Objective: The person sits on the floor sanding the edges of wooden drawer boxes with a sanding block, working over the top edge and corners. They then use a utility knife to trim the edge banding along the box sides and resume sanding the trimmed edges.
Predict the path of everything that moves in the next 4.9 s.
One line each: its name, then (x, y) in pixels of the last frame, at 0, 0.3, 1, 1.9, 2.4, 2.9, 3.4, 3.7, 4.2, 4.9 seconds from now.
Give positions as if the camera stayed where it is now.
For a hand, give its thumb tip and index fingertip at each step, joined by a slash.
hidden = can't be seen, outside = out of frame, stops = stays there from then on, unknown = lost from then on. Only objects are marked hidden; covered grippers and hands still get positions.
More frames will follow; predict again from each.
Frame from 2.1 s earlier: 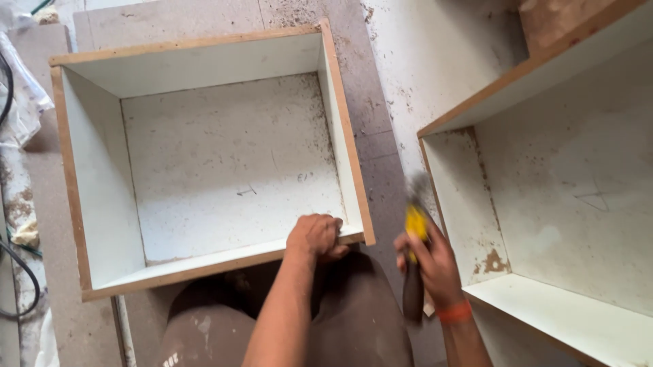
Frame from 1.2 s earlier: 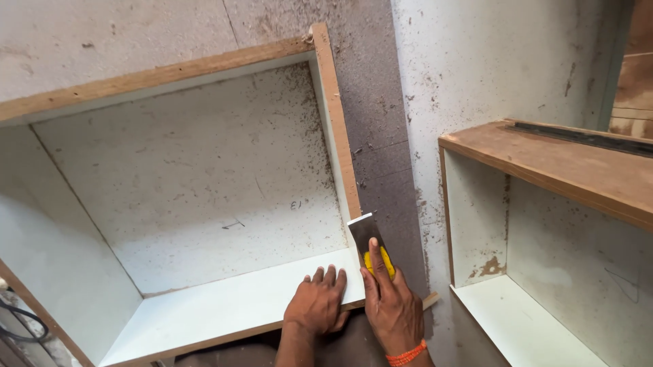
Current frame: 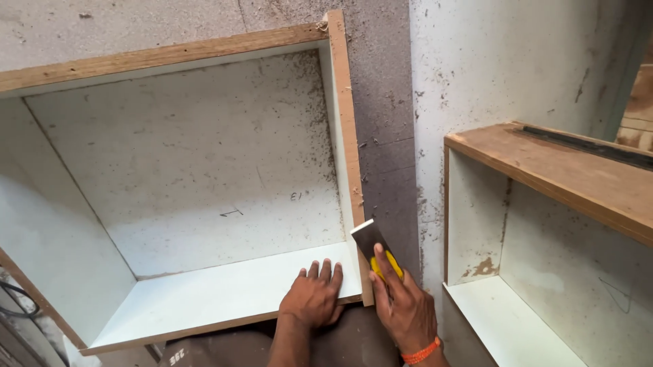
chisel with yellow band and dark handle: (386, 265) (398, 219) (373, 201) (383, 208) (366, 277) outside (388, 275) (392, 275) (402, 271) (402, 275)
left hand: (341, 303)/(335, 263) (338, 302)/(333, 263) (338, 308)/(331, 268) (336, 303)/(332, 268) (339, 289)/(324, 279) (259, 249)/(270, 235) (363, 323)/(373, 263) (378, 320)/(378, 253) (369, 297)/(376, 244) (365, 297)/(373, 247)
right hand: (373, 273)/(381, 239) (365, 235)/(403, 201) (340, 212)/(382, 179) (352, 217)/(402, 189) (321, 291)/(405, 262) outside/(460, 357) (373, 295)/(380, 263) (377, 286)/(387, 255) (387, 289)/(392, 260) (388, 284)/(393, 258)

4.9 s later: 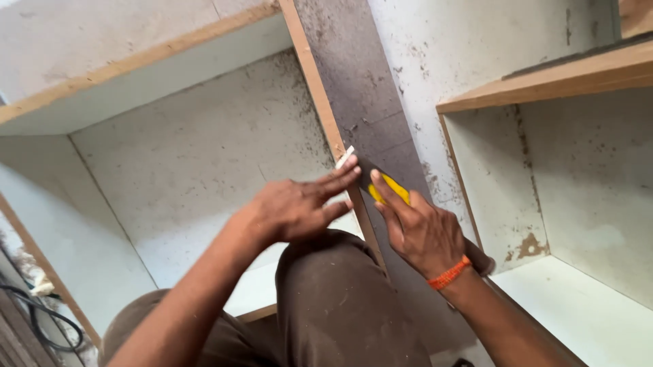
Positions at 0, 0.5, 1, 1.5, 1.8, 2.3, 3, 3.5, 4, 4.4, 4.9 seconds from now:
chisel with yellow band and dark handle: (389, 191) (394, 180) (383, 173) (384, 177) (382, 178) (368, 142) (370, 155) (343, 98) (331, 87) (317, 78) (319, 75)
left hand: (350, 208)/(355, 171) (357, 203)/(359, 166) (349, 195)/(349, 158) (349, 207)/(347, 158) (348, 208)/(344, 153) (348, 187)/(335, 127) (346, 186)/(334, 127) (333, 140)/(314, 79) (307, 117)/(301, 63) (307, 98)/(295, 53) (305, 101)/(291, 45)
right hand: (380, 207)/(374, 171) (381, 201)/(375, 164) (376, 193)/(369, 158) (372, 194)/(364, 158) (373, 190)/(365, 153) (370, 171)/(356, 134) (363, 168)/(351, 129) (338, 123)/(331, 83) (329, 107)/(323, 70) (310, 89)/(304, 51) (312, 82)/(308, 50)

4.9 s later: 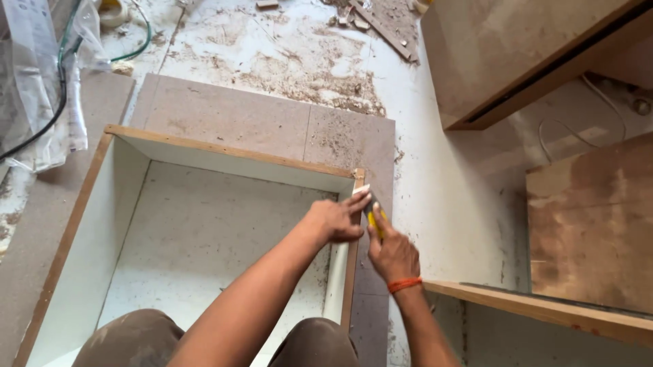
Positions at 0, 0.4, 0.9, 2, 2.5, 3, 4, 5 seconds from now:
chisel with yellow band and dark handle: (377, 220) (376, 200) (374, 200) (374, 285) (374, 291) (381, 284) (375, 268) (376, 259)
left hand: (359, 230)/(365, 193) (362, 217)/(368, 178) (365, 213)/(366, 176) (352, 285)/(365, 253) (351, 284)/(364, 256) (358, 280)/(369, 247) (356, 263)/(365, 229) (356, 259)/(364, 225)
right hand: (372, 222)/(376, 202) (370, 210)/(373, 188) (369, 207)/(374, 187) (363, 293)/(374, 266) (362, 297)/(374, 271) (368, 289)/(380, 262) (365, 271)/(377, 245) (366, 263)/(377, 238)

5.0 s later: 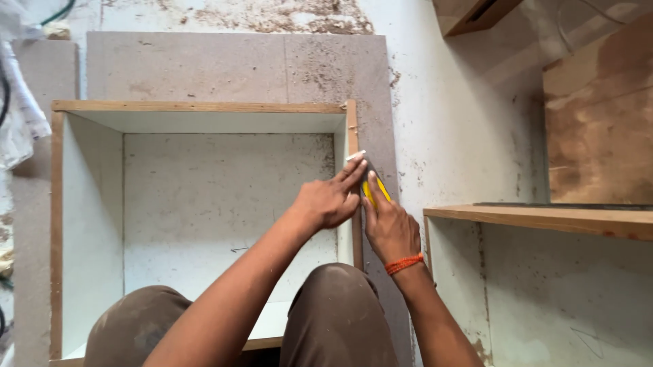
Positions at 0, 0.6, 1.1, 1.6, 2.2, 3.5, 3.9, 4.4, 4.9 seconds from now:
chisel with yellow band and dark handle: (375, 190) (377, 159) (373, 154) (368, 151) (370, 155) (409, 317) (396, 308) (398, 345) (403, 321)
left hand: (355, 193)/(359, 159) (360, 168)/(363, 135) (357, 154)/(361, 125) (355, 159)/(357, 126) (353, 161)/(358, 122) (259, 345)/(260, 318) (249, 342)/(249, 305) outside (377, 348)/(390, 288)
right hand: (366, 195)/(374, 169) (366, 171)/(375, 144) (366, 163)/(373, 138) (361, 161)/(368, 134) (360, 158)/(369, 134) (387, 321)/(402, 304) (370, 317)/(390, 295) (394, 352)/(410, 319) (392, 327)/(403, 294)

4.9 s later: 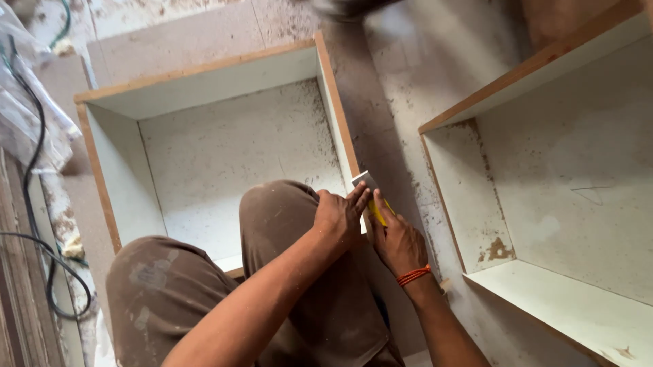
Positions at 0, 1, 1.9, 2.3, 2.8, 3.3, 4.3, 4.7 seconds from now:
chisel with yellow band and dark handle: (381, 211) (380, 214) (383, 206) (379, 206) (381, 209) (375, 202) (370, 192) (369, 189)
left hand: (362, 239)/(367, 187) (360, 243)/(367, 189) (366, 242)/(366, 186) (369, 242)/(363, 186) (370, 235)/(362, 185) (371, 235)/(359, 185) (368, 224)/(360, 181) (367, 220)/(356, 172)
right hand: (371, 218)/(378, 188) (371, 223)/(375, 193) (373, 218)/(376, 188) (371, 217)/(373, 188) (371, 218)/(371, 188) (366, 214)/(367, 183) (367, 206)/(363, 170) (363, 202)/(362, 171)

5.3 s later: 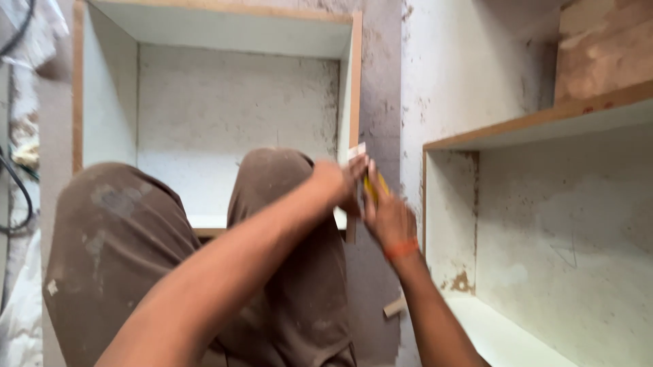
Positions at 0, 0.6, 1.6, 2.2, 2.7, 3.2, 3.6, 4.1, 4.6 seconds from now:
chisel with yellow band and dark handle: (375, 186) (373, 184) (396, 166) (379, 324) (380, 339) (379, 301) (378, 268) (378, 260) (376, 205)
wooden drawer box with white interior: (230, 127) (230, 127) (230, 127) (230, 127) (230, 127) (230, 127) (220, 129) (221, 145) (224, 152)
left hand: (357, 222)/(364, 164) (344, 221)/(362, 155) (355, 128)/(365, 112) (362, 175)/(352, 161) (385, 112)/(390, 115) (300, 234)/(287, 221) (274, 248)/(300, 224) (263, 270)/(300, 246) (267, 278)/(300, 255)
right hand: (365, 196)/(372, 167) (364, 189)/(369, 160) (388, 162)/(409, 143) (370, 320)/(385, 299) (374, 336)/(390, 316) (383, 327)/(403, 316) (362, 257)/(386, 247) (365, 251)/(382, 239) (355, 194)/(377, 172)

